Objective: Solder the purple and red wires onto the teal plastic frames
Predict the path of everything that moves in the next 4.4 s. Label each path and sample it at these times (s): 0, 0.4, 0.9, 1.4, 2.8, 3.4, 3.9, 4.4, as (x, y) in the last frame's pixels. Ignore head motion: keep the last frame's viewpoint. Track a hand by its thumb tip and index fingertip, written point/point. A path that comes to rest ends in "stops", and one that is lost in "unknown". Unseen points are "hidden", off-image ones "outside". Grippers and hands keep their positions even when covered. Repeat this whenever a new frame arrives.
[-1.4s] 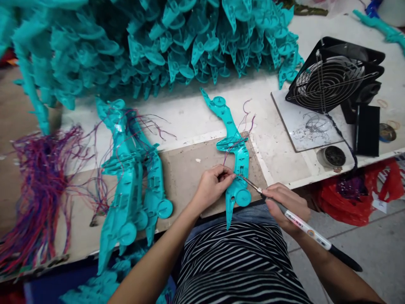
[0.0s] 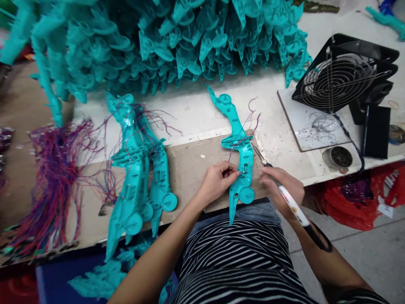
white soldering iron: (289, 199) (254, 178) (262, 175) (300, 204) (303, 209) (312, 199) (273, 216) (142, 194)
teal plastic frame with wires: (240, 145) (238, 142) (238, 142) (240, 142) (241, 143) (242, 143) (119, 168) (97, 165)
left hand: (238, 173)/(237, 176) (235, 174)/(234, 177) (239, 164)/(239, 167) (244, 163)/(241, 166) (243, 164)/(242, 167) (256, 179)/(247, 153) (154, 217)/(122, 182) (140, 204)/(111, 174)
right hand: (263, 180)/(260, 168) (235, 166)/(227, 155) (244, 162)/(238, 153) (272, 179)/(266, 172) (277, 185)/(271, 178) (295, 179)/(287, 167) (250, 199)/(243, 184) (119, 188)/(95, 177)

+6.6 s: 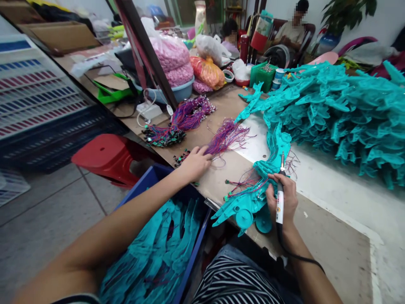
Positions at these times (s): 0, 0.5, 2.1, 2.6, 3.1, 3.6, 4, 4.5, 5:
white soldering iron: (280, 199) (297, 217) hidden hidden outside outside outside outside outside
teal plastic frame with wires: (270, 168) (275, 174) (135, 260) hidden hidden hidden hidden hidden hidden
stack of wired teal frames: (262, 182) (261, 184) (129, 271) hidden hidden hidden hidden hidden hidden
bundle of purple and red wires: (214, 146) (229, 153) stops
left hand: (212, 170)/(216, 171) (283, 184)/(274, 178) (136, 277)/(141, 251) unknown
right hand: (270, 184)/(272, 174) (291, 196)/(300, 193) unknown

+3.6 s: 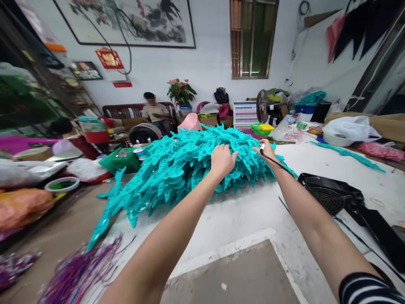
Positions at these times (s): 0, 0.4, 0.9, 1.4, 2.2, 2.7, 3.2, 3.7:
white soldering iron: (262, 149) (256, 150) (266, 162) (348, 230) outside outside outside (294, 299)
teal plastic frame: hidden hidden (248, 124) (209, 178) (218, 249) (225, 256) (222, 246) (219, 241)
teal plastic frame: hidden hidden (258, 142) (316, 162) (280, 276) (267, 255) (249, 237) (245, 230)
teal plastic frame: hidden hidden hidden (322, 154) (291, 284) (298, 242) (288, 240) (289, 238)
teal plastic frame: hidden hidden hidden hidden (247, 185) (247, 185) (247, 185) (241, 174)
left hand: (236, 153)/(230, 151) (245, 152)/(236, 149) (249, 158)/(249, 150) (230, 296)/(225, 262) outside outside (235, 276)/(233, 260) (239, 189)/(230, 172)
right hand: (252, 147)/(258, 142) (251, 152)/(252, 144) (260, 161)/(262, 152) (330, 210)/(338, 201) outside (322, 287)/(319, 268) (268, 300)/(265, 282) (274, 281)/(274, 260)

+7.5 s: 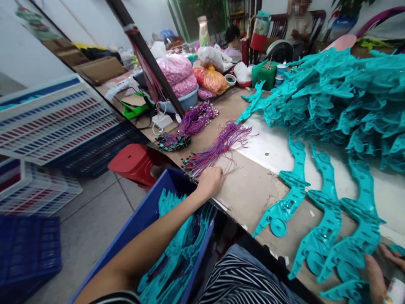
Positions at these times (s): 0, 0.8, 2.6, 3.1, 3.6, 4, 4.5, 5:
white soldering iron: hidden (392, 285) outside outside (272, 139) (265, 140) (260, 142) (255, 146)
bundle of purple and red wires: (215, 149) (215, 149) (215, 149) (215, 149) (215, 149) (217, 157) (222, 155) (220, 154)
purple and red wire pair: (228, 167) (220, 112) (243, 91) (219, 115) (267, 91) (243, 135) (248, 138) (239, 135)
left hand: (225, 180)/(224, 179) (206, 72)/(216, 76) (234, 9)/(243, 21) (230, 64)/(228, 85) (267, 63)/(260, 93) (239, 138)/(243, 137) (244, 140)/(243, 138) (231, 130)/(232, 131)

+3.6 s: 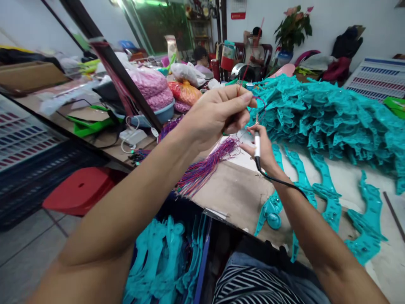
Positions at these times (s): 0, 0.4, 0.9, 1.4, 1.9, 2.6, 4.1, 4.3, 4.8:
white soldering iron: (258, 144) (249, 145) (245, 147) (242, 151) (247, 152) (248, 152) (250, 144) (249, 148) (257, 143)
purple and red wire pair: (253, 106) (231, 142) (233, 145) (225, 143) (229, 146) (231, 147) (232, 149) (231, 150) (236, 147)
left hand: (258, 88)/(254, 108) (229, 146)/(232, 144) (230, 147)/(228, 146) (216, 139)/(216, 140) (230, 150)/(231, 151) (231, 145)/(229, 147) (223, 156)/(225, 156) (221, 154)/(222, 155) (212, 152)/(217, 149)
right hand: (238, 143)/(249, 130) (242, 142)/(243, 135) (240, 143)/(239, 138) (236, 147)/(234, 141) (241, 144)/(239, 140) (243, 146)/(240, 140) (242, 141)/(243, 135) (242, 143)/(244, 138) (249, 136)/(251, 130)

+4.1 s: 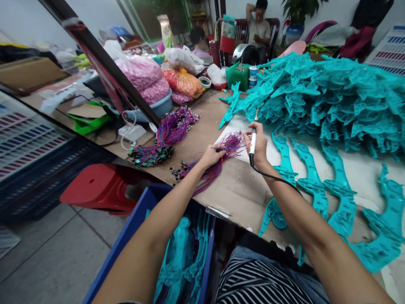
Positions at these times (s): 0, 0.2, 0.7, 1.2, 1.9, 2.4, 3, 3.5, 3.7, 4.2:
white soldering iron: (253, 139) (252, 143) (261, 138) (270, 138) (271, 144) (271, 145) (278, 147) (275, 149) (275, 149) (269, 151)
purple and red wire pair: (234, 145) (233, 146) (238, 143) (249, 149) (250, 142) (251, 143) (252, 146) (255, 147) (254, 147) (249, 145)
left hand: (225, 153)/(226, 152) (222, 151)/(224, 151) (212, 148)/(218, 144) (246, 149)/(247, 149) (250, 146)/(249, 142) (245, 142)/(245, 140) (243, 139)/(245, 138) (255, 143)/(254, 144) (251, 139)/(250, 139) (246, 130)/(239, 133)
right hand: (244, 137)/(245, 130) (244, 138)/(246, 133) (251, 131)/(254, 124) (252, 135)/(259, 127) (251, 142)/(260, 130) (257, 144)/(263, 131) (261, 143)/(268, 132) (256, 142)/(264, 133) (258, 142)/(265, 133) (259, 149)/(260, 139)

